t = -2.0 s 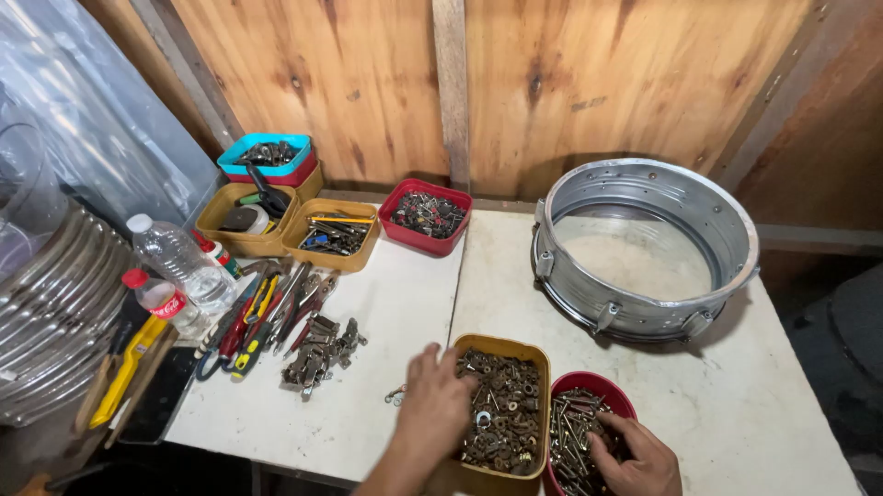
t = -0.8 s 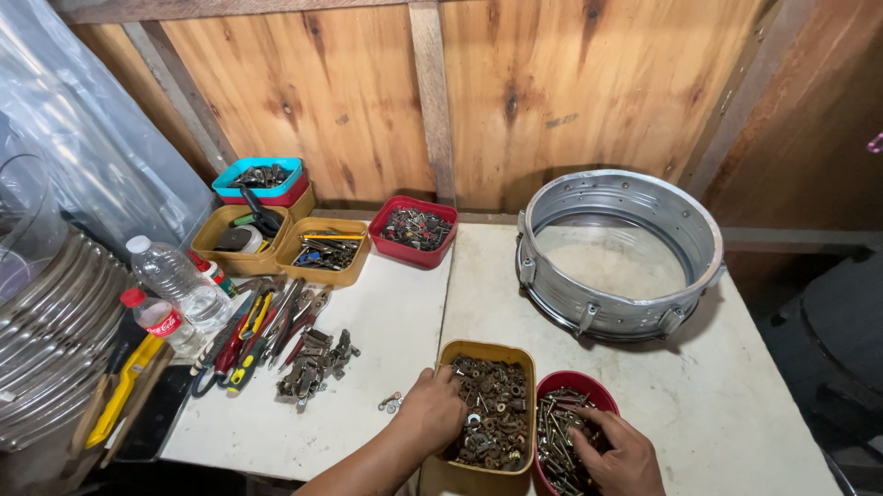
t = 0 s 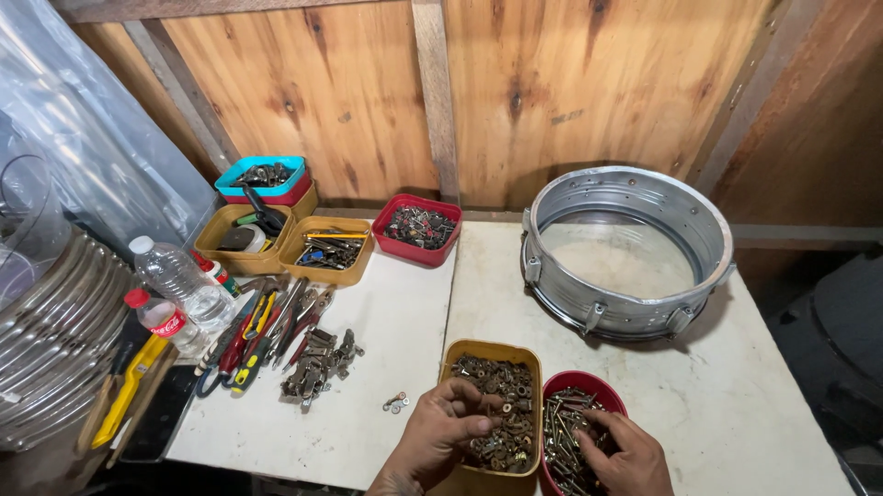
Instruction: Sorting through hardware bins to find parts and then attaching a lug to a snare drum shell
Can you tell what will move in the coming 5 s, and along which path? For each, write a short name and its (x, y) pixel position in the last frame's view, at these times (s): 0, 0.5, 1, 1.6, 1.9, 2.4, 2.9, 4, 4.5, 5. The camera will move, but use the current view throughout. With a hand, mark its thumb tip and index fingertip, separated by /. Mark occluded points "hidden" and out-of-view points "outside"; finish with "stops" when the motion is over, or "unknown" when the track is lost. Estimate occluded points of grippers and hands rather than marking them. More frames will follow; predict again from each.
left hand: (492, 427)/(475, 401) (493, 426)/(483, 402) (480, 380)/(480, 369) (487, 378)/(486, 370) (407, 392)/(406, 386) (390, 399)/(392, 386) (393, 391)/(394, 393) (466, 388)/(466, 374) (480, 420)/(486, 407) (493, 442)/(490, 425)
right hand: (576, 433)/(583, 411) (577, 433)/(583, 412) (577, 434)/(582, 412) (576, 435)/(581, 412) (578, 434)/(580, 411) (583, 435)/(590, 413) (580, 443)/(572, 433) (573, 425)/(571, 417) (584, 446)/(576, 444) (583, 445)/(575, 441)

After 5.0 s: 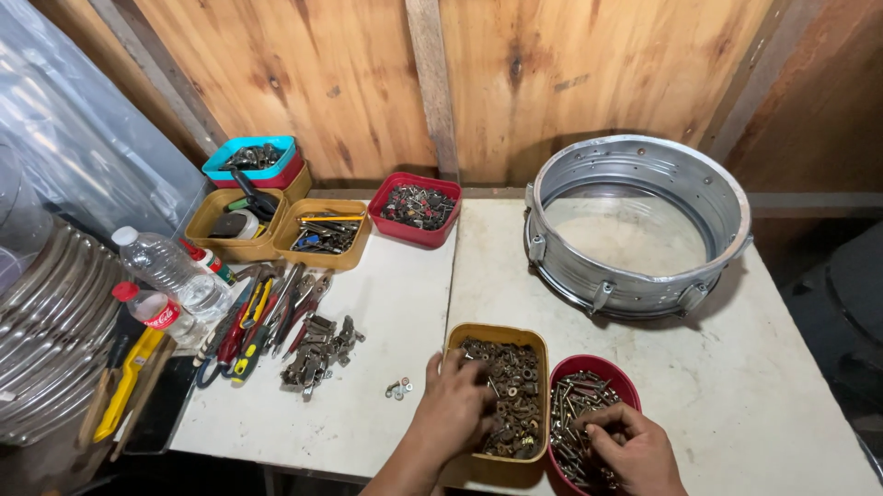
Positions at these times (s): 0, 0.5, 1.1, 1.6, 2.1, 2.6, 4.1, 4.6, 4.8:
small silver washer: hidden (490, 402) (490, 402) (485, 399) (479, 396) (399, 389) (398, 397) stops
left hand: (497, 429)/(493, 412) (476, 410)/(477, 402) (474, 402)/(473, 405) (413, 414)/(421, 414) (473, 388)/(475, 387) (394, 387)/(400, 376) (480, 407)/(481, 397) stops
right hand: (590, 428)/(581, 425) (583, 433)/(584, 428) (578, 428)/(574, 415) (558, 400)/(552, 412) (479, 395)/(478, 402) (491, 413)/(491, 411) (489, 412)/(487, 410) (490, 411)/(486, 403) (492, 414)/(490, 403)

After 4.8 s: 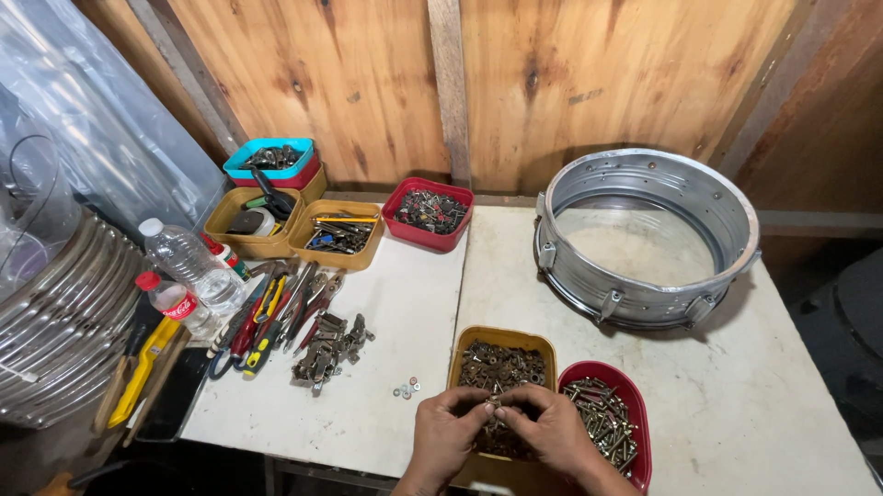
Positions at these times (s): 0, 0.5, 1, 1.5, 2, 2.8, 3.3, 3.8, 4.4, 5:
yellow bin of rusty washers: (502, 386) (502, 386) (502, 386) (502, 386) (492, 351) (424, 279) stops
red oval bin of bolts: (602, 424) (602, 424) (602, 424) (602, 424) (598, 423) (500, 300) (493, 303) stops
metal snare drum shell: (646, 240) (646, 240) (646, 240) (646, 240) (646, 240) (646, 240) (639, 243) (662, 316) (661, 352) (665, 353)
small metal screw: hidden hidden hidden (542, 462) (539, 393) (485, 349) (453, 323) (491, 434) (511, 461) (502, 441)
left hand: (491, 405)/(490, 396) (488, 403)/(486, 395) (525, 465)/(529, 453) (532, 470)/(534, 466) (537, 393)/(534, 392) (454, 302)/(456, 307) (447, 326)/(452, 326) (488, 436)/(488, 437) (505, 463)/(505, 462) (495, 445)/(496, 437)
right hand: (499, 414)/(497, 403) (509, 407)/(509, 404) (526, 427)/(521, 430) (557, 433)/(550, 434) (631, 446)/(629, 438) (529, 300)/(532, 300) (678, 265)/(683, 268) (693, 361)/(691, 358) (644, 441)/(641, 443) (520, 422)/(519, 425)

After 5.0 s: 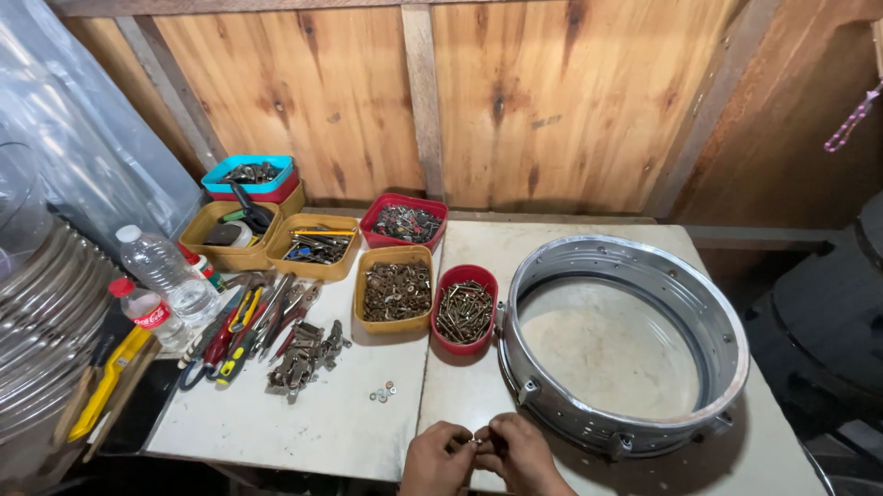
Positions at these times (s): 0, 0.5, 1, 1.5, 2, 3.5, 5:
small metal screw: (477, 441) (469, 429) (470, 432) (464, 427) (467, 432) stops
left hand: (470, 445)/(471, 437) (465, 431)/(467, 428) (465, 437)/(468, 434) (460, 430)/(460, 435) (460, 435)/(463, 429) (464, 426)/(462, 440) (470, 414)/(456, 446)
right hand: (494, 423)/(493, 425) (493, 410)/(488, 411) (491, 417)/(491, 417) (473, 426)/(483, 433) (475, 425)/(471, 426) (469, 426)/(472, 438) (474, 421)/(474, 435)

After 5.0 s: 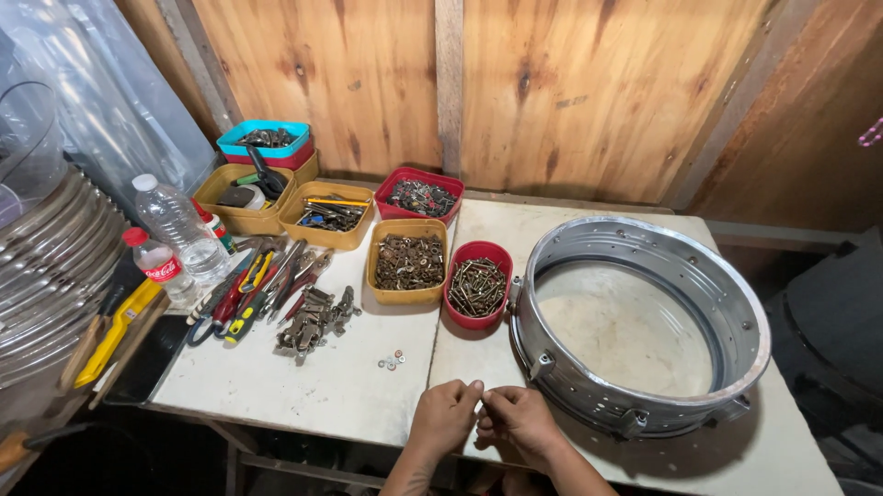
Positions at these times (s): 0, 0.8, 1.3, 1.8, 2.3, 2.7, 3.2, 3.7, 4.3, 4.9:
small metal screw: (480, 404) (478, 401) (473, 391) (484, 399) hidden hidden hidden (470, 393) (456, 387) hidden
left hand: (478, 382)/(463, 414) (473, 400)/(475, 400) (470, 393)/(470, 398) (480, 405)/(480, 404) (483, 407)/(483, 404) (484, 405)/(482, 404) (491, 412)/(494, 393) (472, 394)/(469, 383) (449, 388)/(451, 381) (497, 419)/(504, 413)
right hand: (482, 390)/(481, 404) (478, 393)/(480, 405) (489, 388)/(486, 398) (495, 385)/(490, 391) (494, 388)/(490, 391) (487, 396)/(479, 400) (497, 390)/(490, 397) (496, 387)/(494, 392) (507, 379)/(502, 395) (505, 381)/(502, 395)

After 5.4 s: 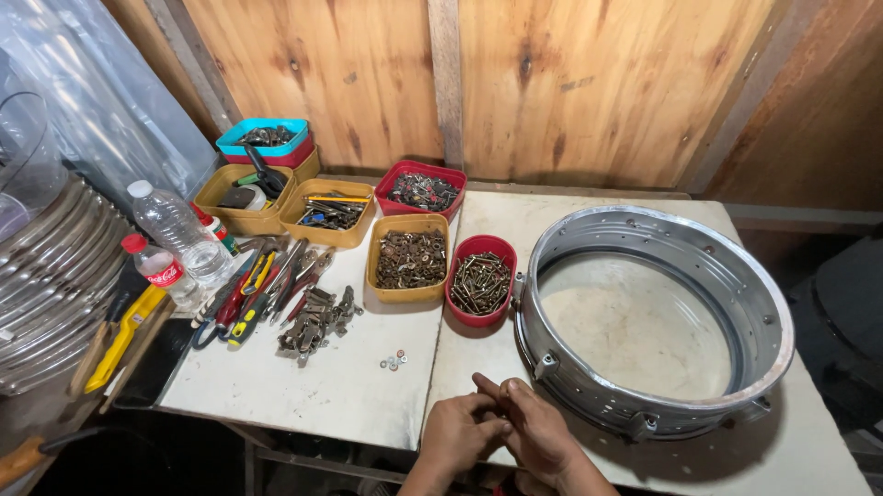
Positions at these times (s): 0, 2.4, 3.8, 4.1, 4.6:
small metal screw: hidden (381, 450) (444, 447) (467, 443) (491, 449)
left hand: (506, 426)/(502, 409) (377, 457)/(381, 444) (443, 457)/(443, 438) (472, 452)/(466, 432) (492, 454)/(486, 447)
right hand: (510, 383)/(508, 399) (409, 361)/(412, 361) (451, 444)/(446, 448) (477, 451)/(469, 443) (499, 472)/(488, 451)

